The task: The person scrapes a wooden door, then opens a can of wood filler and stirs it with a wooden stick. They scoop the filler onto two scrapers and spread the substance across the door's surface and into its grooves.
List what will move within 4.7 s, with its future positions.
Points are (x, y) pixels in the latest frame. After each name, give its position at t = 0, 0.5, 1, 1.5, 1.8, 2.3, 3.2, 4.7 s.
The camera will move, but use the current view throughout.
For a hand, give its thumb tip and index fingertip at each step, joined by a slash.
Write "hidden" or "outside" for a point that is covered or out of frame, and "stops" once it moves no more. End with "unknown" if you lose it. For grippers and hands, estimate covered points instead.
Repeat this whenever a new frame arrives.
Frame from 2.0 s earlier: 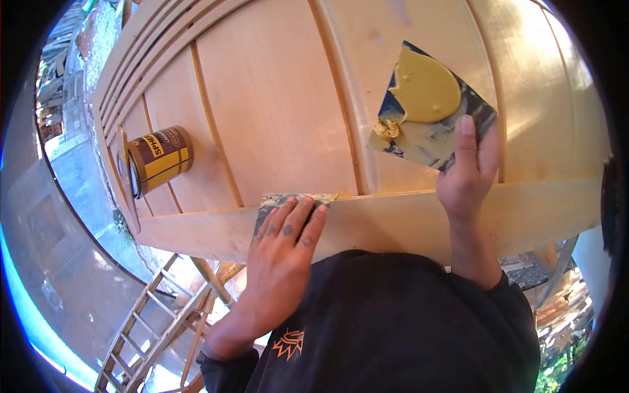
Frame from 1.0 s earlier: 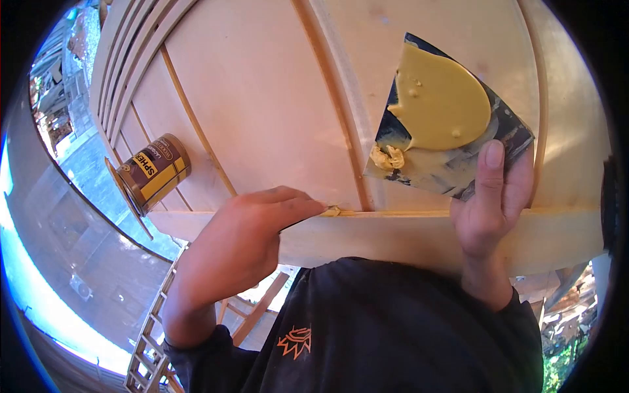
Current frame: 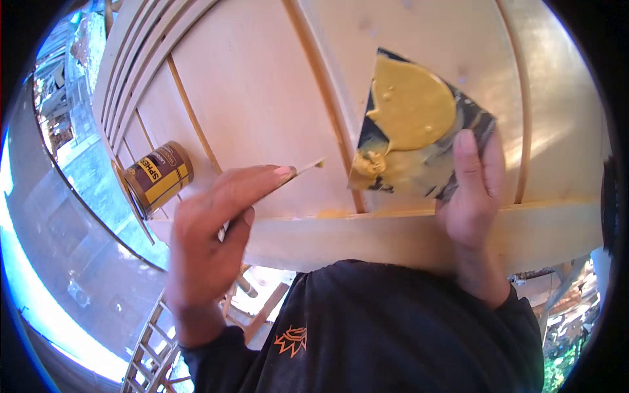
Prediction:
metal scraper with black grip: (275, 187) (286, 214) (281, 242) (306, 226) (314, 224) (298, 200) (271, 201) (249, 214)
metal scraper loaded with yellow filler: (420, 128) (409, 172) (418, 179) (430, 132) (424, 128) (438, 122) (433, 129) (391, 171)
left hand: (242, 214)/(281, 171) (296, 232)/(305, 227) (302, 283)/(326, 257) (309, 260)/(339, 226) (315, 257)/(347, 225) (298, 232)/(329, 213) (262, 235)/(292, 214) (277, 264)/(294, 235)
right hand: (467, 132)/(451, 105) (466, 157)/(437, 129) (468, 180)/(451, 149) (472, 149)/(462, 126) (467, 147)/(458, 120) (478, 136)/(469, 113) (479, 132)/(462, 115) (429, 158)/(417, 145)

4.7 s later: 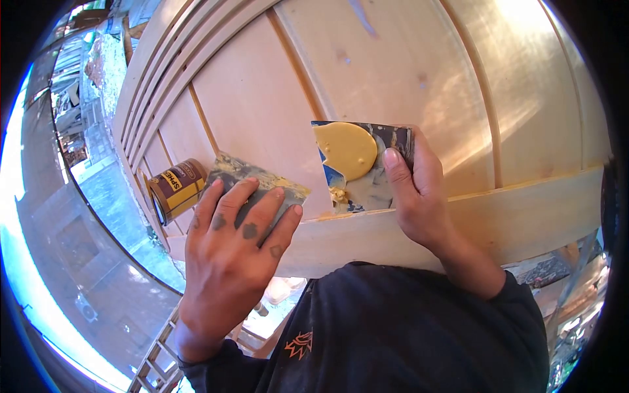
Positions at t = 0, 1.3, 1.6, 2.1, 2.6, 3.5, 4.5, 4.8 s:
metal scraper with black grip: (254, 195) (273, 207) (304, 222) (314, 224) (320, 222) (300, 191) (300, 204) (276, 210)
metal scraper loaded with yellow filler: (362, 162) (365, 163) (373, 150) (372, 145) (377, 135) (385, 124) (369, 146) (371, 155)
left hand: (273, 236)/(287, 212) (266, 235)/(292, 211) (307, 252)/(328, 219) (310, 244)/(340, 221) (301, 231)/(336, 218) (318, 236)/(321, 227) (302, 232)/(306, 222) (287, 236)/(288, 230)
right hand: (390, 148)/(381, 141) (390, 142)/(383, 139) (400, 135)/(392, 133) (399, 130)/(390, 126) (405, 123)/(398, 117) (417, 115)/(406, 110) (408, 130)/(389, 113) (413, 139)/(389, 115)

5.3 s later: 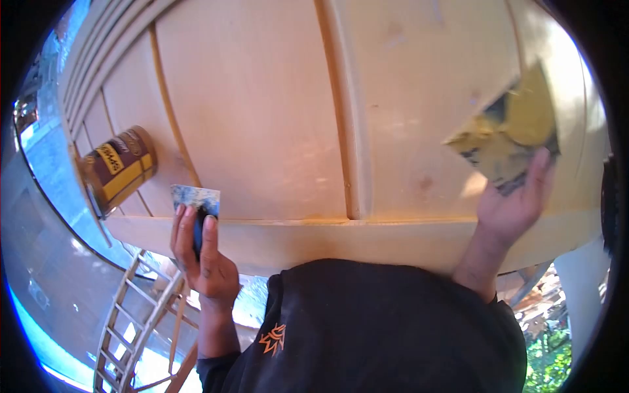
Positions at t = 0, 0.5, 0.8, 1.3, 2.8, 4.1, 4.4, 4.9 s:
metal scraper with black grip: (197, 206) (218, 210) (209, 203) (369, 185) (273, 131) (183, 238) (184, 248) (202, 216)
metal scraper loaded with yellow filler: (511, 133) (566, 177) (557, 181) (530, 142) (479, 134) (584, 205) (600, 211) (586, 223)
left hand: (205, 236)/(208, 215) (231, 226)/(227, 210) (207, 232)/(202, 212) (354, 193)/(361, 177) (235, 121)/(232, 96) (169, 241)/(171, 226) (174, 246)/(174, 239) (190, 214)/(186, 203)
right hand: (545, 155)/(541, 123) (573, 183)/(577, 156) (567, 186)/(566, 161) (563, 166)/(557, 140) (524, 147)/(511, 117) (591, 199)/(585, 166) unknown

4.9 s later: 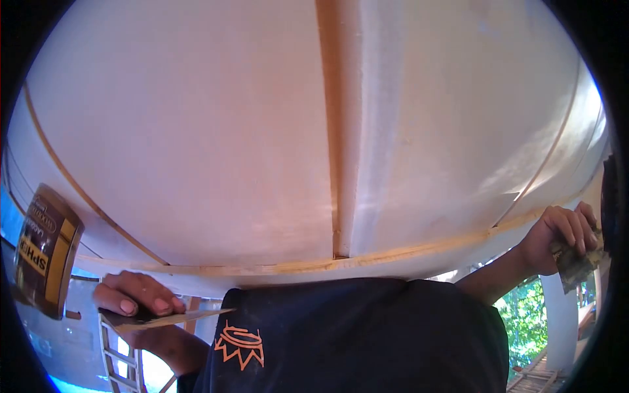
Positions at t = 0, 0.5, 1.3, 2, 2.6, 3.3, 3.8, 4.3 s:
metal scraper with black grip: (157, 318) (347, 269) (351, 277) (357, 277) (413, 276) (404, 249) (420, 256) (417, 263)
metal scraper loaded with yellow filler: (578, 261) (558, 261) (558, 262) (558, 264) (558, 264) (557, 265) (558, 265) hidden
left hand: (144, 328)/(131, 303) (342, 282)/(365, 261) (342, 278)/(367, 263) (352, 282)/(376, 266) (350, 291)/(392, 269) (382, 254)/(402, 242) (405, 258)/(426, 248) (400, 269)/(413, 256)
right hand: (592, 251)/(592, 219) (569, 262)/(570, 235) (570, 261)/(572, 228) (570, 260)/(570, 231) stops

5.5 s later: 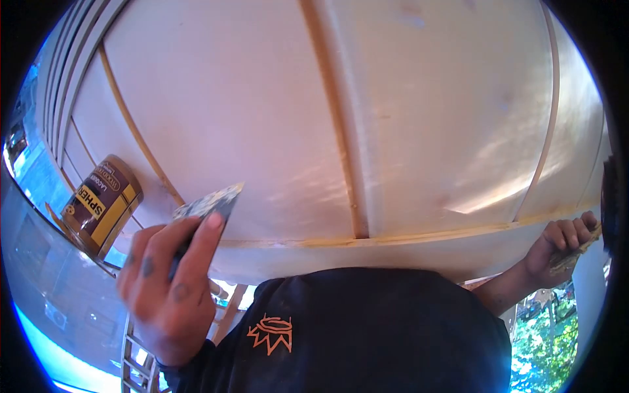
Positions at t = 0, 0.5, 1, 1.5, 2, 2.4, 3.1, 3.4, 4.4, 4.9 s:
metal scraper with black grip: (204, 216) (232, 297) (255, 318) (237, 275) (265, 265) (257, 268) (292, 311) (256, 271) (233, 292) (245, 284)
metal scraper loaded with yellow filler: (577, 252) (426, 205) (367, 276) (393, 175) (394, 164) (407, 155) (389, 176) (384, 180) (357, 222) (352, 226)
left hand: (194, 253)/(212, 212) (240, 323)/(253, 313) (279, 347)/(292, 328) (248, 301)/(267, 277) (248, 287)/(280, 258) (230, 278)/(272, 257) (239, 309)/(283, 291) (278, 318)/(303, 288) (274, 340)/(295, 323) (283, 327)/(297, 299)
right hand: (588, 246)/(590, 219) (493, 212)/(471, 167) (426, 280)/(398, 247) (462, 191)/(438, 141) (465, 178)/(438, 138) (472, 176)/(452, 141) (460, 165)/(427, 139) (450, 168)/(413, 141) (413, 184)/(377, 175) (399, 192)/(368, 185)

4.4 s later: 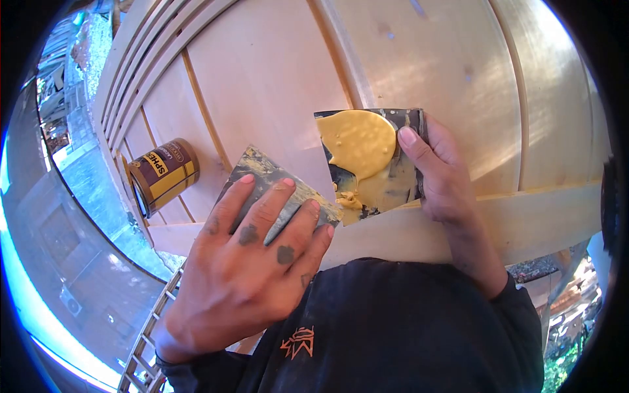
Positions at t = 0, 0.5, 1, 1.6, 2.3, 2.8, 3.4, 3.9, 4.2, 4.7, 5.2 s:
metal scraper with black grip: (275, 196) (285, 200) (279, 217) (279, 210) (235, 206) (221, 214) (193, 213) (282, 230) (255, 236) (264, 213) (292, 221)
metal scraper loaded with yellow filler: (371, 160) (369, 165) (381, 143) (387, 136) (390, 147) (406, 169) (406, 162) (356, 165) (367, 179) (415, 123) (410, 119)
left hand: (299, 256)/(321, 236) (310, 250)/(325, 224) (270, 244)/(295, 217) (259, 230)/(289, 209) (222, 230)/(237, 205) (216, 234)/(226, 215) (193, 227)/(190, 215) (308, 263)/(299, 276) (287, 264)/(277, 273) (263, 247)/(283, 212) (268, 231)/(303, 215)
right hand: (405, 125)/(382, 126) (398, 134)/(378, 136) (418, 116)/(395, 112) (421, 115)/(401, 108) (425, 130)/(413, 113) (430, 143)/(430, 147) (430, 137)/(428, 129) (399, 135)/(369, 123) (415, 153)/(379, 133) (465, 127)/(447, 104) (457, 121)/(441, 99)

